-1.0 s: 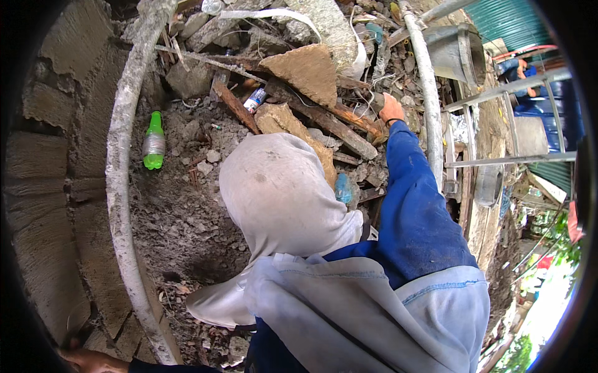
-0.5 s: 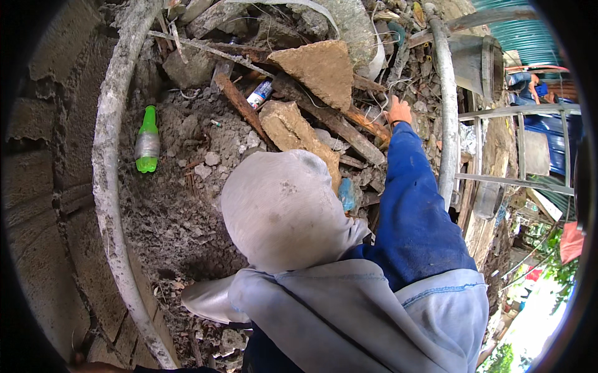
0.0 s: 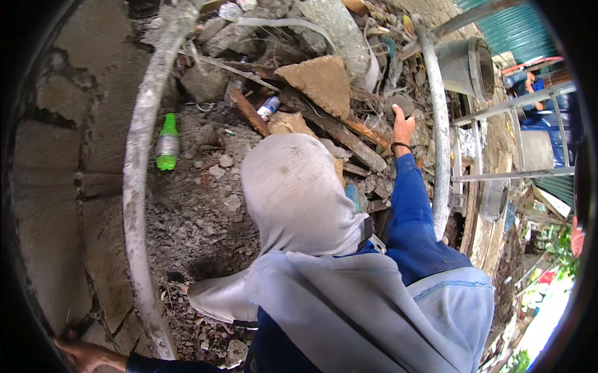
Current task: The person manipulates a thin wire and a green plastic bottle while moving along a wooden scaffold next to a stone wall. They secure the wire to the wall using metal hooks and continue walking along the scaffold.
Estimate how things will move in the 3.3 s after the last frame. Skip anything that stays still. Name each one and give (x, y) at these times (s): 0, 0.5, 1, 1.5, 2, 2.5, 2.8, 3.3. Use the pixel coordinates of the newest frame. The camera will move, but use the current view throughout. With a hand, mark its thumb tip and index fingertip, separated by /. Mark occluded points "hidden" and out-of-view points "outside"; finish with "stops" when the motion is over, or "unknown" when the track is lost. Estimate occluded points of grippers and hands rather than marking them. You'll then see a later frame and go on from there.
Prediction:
thin wire line: hidden hidden hidden (59, 326) hidden hidden hidden (62, 312)
right hand: (394, 106)/(400, 107) (319, 106)/(312, 100) (89, 301)/(84, 275) (34, 163)/(48, 169) outside outside outside outside

